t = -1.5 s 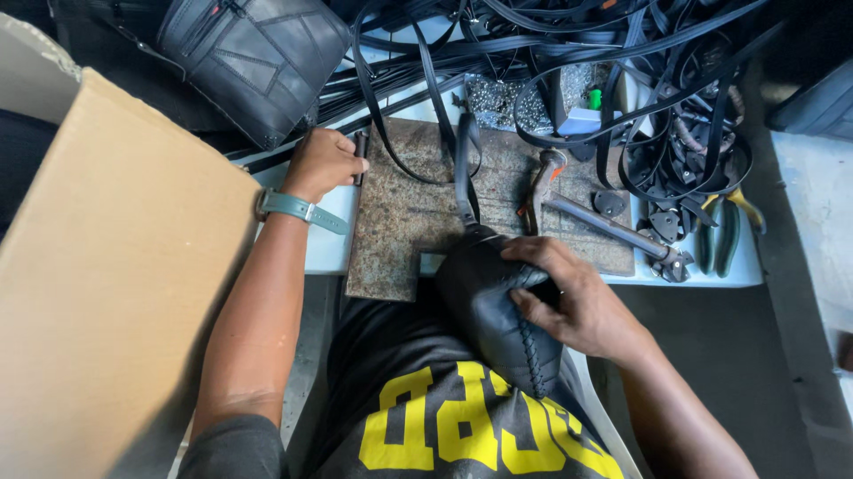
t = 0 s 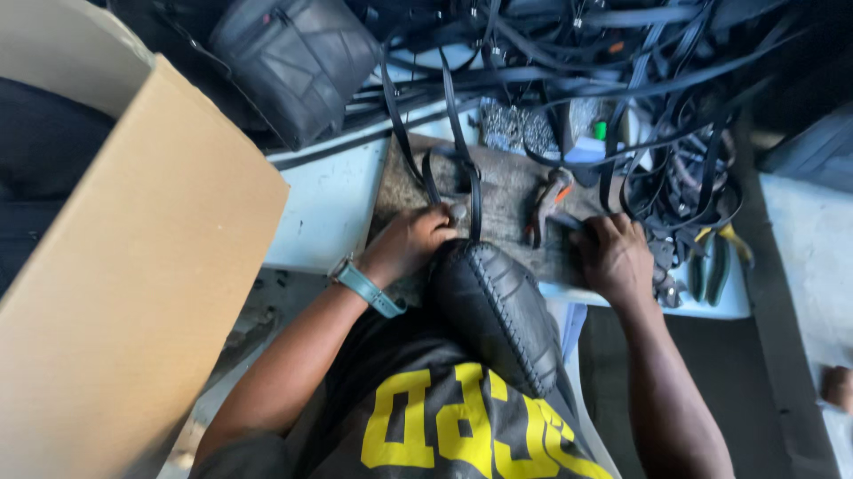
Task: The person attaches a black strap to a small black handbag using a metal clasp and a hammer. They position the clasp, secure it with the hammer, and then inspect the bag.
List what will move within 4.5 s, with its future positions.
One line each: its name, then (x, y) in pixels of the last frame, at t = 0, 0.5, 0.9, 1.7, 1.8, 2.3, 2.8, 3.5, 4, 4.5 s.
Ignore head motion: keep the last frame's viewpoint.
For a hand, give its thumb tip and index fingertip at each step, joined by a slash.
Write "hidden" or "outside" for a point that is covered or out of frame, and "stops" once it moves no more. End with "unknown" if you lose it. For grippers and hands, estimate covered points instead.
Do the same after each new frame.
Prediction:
small black handbag with strap: (496, 317) (496, 317) (496, 317) (496, 317) (496, 317) (468, 275) (416, 182) (392, 182) (382, 168) (406, 178)
metal claw hammer: (586, 232) (564, 173) (539, 186) (603, 230) (601, 236) (705, 273) stops
thin metal punch rod: (453, 214) (447, 219) (444, 221) (368, 151) (368, 152) (370, 159) hidden hidden hidden hidden
left hand: (446, 236)/(456, 231) (439, 237)/(460, 229) (447, 233)/(449, 224) (385, 161)/(365, 150) (425, 199)/(398, 156) (424, 245)/(419, 208) (399, 194)/(353, 131) (363, 196)/(320, 151) (368, 189)/(328, 138) (387, 200)/(357, 148)
right hand: (576, 234)/(592, 223) (575, 177)/(586, 155) (555, 196)/(552, 184) (577, 236)/(582, 211) (578, 242)/(579, 216) (540, 262)/(525, 211) (435, 238)/(461, 166) (523, 172)/(511, 156) (509, 175)/(492, 178) (505, 170)/(502, 181)

